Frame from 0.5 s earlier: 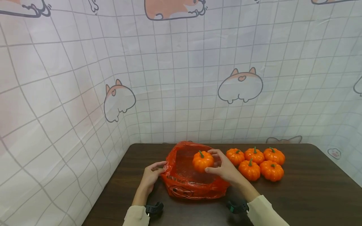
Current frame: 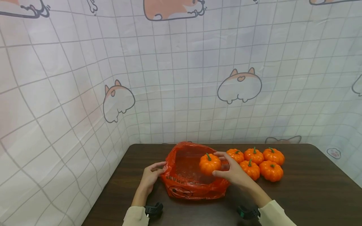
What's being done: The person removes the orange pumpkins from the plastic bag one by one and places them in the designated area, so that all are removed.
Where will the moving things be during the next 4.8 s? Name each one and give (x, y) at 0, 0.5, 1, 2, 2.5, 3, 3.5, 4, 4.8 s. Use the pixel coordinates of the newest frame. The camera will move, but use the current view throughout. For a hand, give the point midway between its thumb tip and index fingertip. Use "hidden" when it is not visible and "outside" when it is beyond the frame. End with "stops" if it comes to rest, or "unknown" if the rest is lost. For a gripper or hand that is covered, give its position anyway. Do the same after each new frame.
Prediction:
small orange pumpkin with green stem: (210, 164) (218, 166) (228, 168) (243, 177) (256, 184) (263, 188) (266, 188) stops
right hand: (211, 161) (220, 162) (229, 163) (245, 173) (256, 180) (263, 183) (266, 184) stops

